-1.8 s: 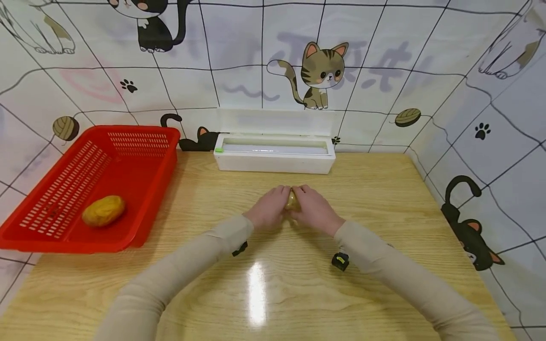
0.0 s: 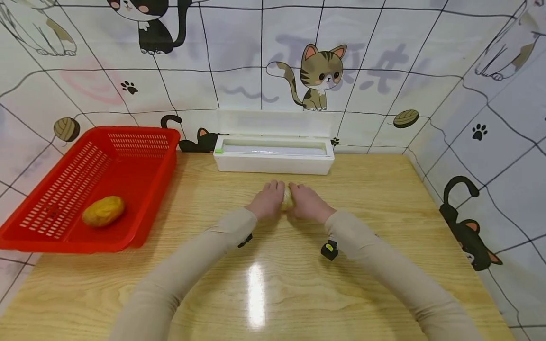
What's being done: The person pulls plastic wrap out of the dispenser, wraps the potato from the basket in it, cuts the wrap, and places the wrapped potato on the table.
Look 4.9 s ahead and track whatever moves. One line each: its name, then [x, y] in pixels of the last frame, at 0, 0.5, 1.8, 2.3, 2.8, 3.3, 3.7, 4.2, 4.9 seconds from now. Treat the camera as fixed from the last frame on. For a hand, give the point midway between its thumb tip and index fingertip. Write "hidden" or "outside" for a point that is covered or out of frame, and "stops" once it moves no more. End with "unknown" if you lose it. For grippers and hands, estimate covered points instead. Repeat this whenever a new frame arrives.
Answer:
left hand: [283, 197] [280, 197] [277, 198] [275, 196] [271, 197] [270, 194] [276, 188] [271, 197] [279, 201]

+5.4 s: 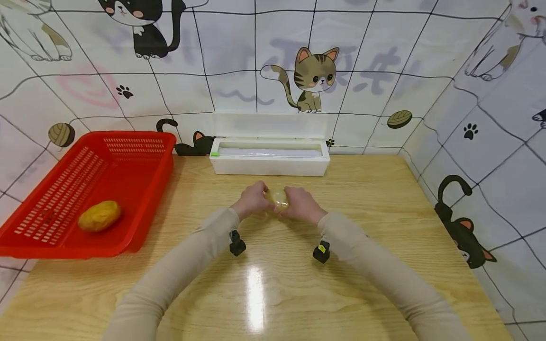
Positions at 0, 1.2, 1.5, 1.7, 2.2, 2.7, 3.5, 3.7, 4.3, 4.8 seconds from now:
pale potato in plastic wrap: [277, 199] [348, 175] [370, 172] [377, 172] [380, 174] [384, 178] stops
left hand: [275, 201] [259, 192] [254, 192] [253, 191] [237, 168] [223, 156] [228, 151] [227, 147] [227, 142] [225, 129]
right hand: [284, 208] [356, 176] [378, 174] [385, 174] [361, 163] [335, 161] [318, 152] [318, 148] [321, 141] [317, 133]

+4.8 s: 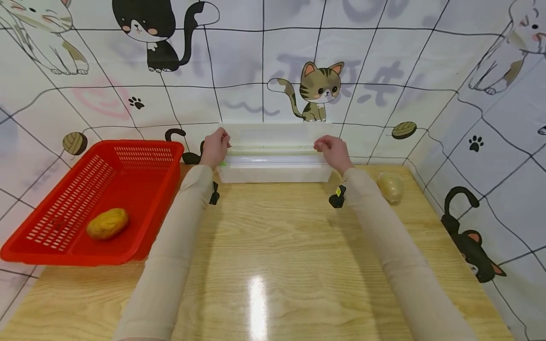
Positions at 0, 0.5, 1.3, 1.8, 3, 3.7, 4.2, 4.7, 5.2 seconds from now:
clear plastic wrap sheet: [276, 153] [275, 148] [272, 135] [273, 126] [273, 127] [273, 123] [272, 113] [273, 99] [272, 86]
left hand: [232, 138] [229, 127] [224, 107] [220, 92] [214, 78] [209, 58] [205, 39] [199, 9] outside
right hand: [322, 143] [322, 134] [326, 114] [331, 100] [338, 86] [340, 67] [345, 50] [352, 21] [357, 7]

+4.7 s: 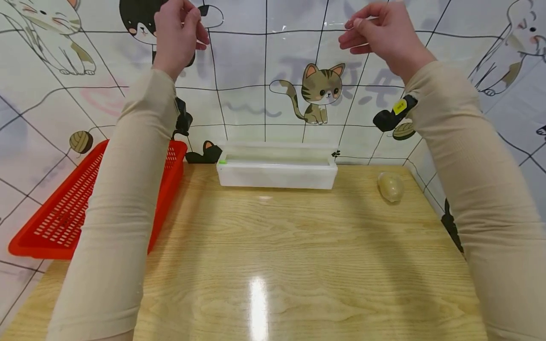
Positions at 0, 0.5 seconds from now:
clear plastic wrap sheet: [276, 99] [274, 87]
right hand: [353, 24] [358, 11]

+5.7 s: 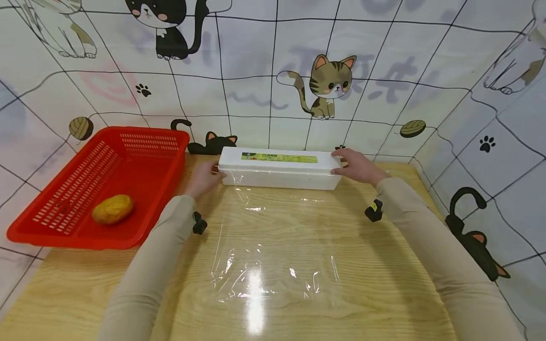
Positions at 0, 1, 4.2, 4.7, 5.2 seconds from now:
yellow potato: [113, 209] [113, 209] hidden [113, 183] [140, 149]
right hand: [336, 162] [324, 130] [327, 275] [333, 291] [331, 282]

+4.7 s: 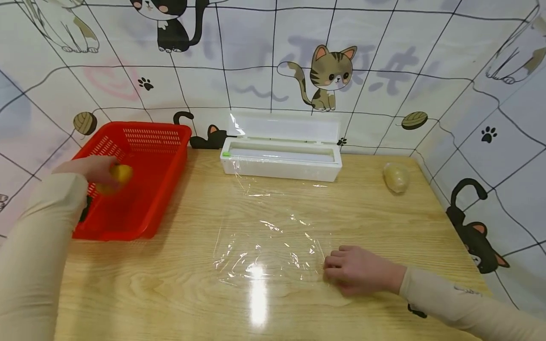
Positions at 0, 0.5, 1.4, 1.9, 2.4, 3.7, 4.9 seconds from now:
yellow potato: [117, 177] [143, 142] [280, 220] [284, 231] [285, 243] [281, 240] [281, 240]
clear plastic wrap sheet: [275, 232] [274, 234] [275, 235] [275, 234] [275, 233] [279, 223] [280, 213]
left hand: [122, 179] [149, 148] [284, 224] [286, 237] [288, 248] [230, 275] [229, 243]
right hand: [335, 280] [333, 272] [333, 266] [333, 268] [333, 271] [338, 247] [339, 230]

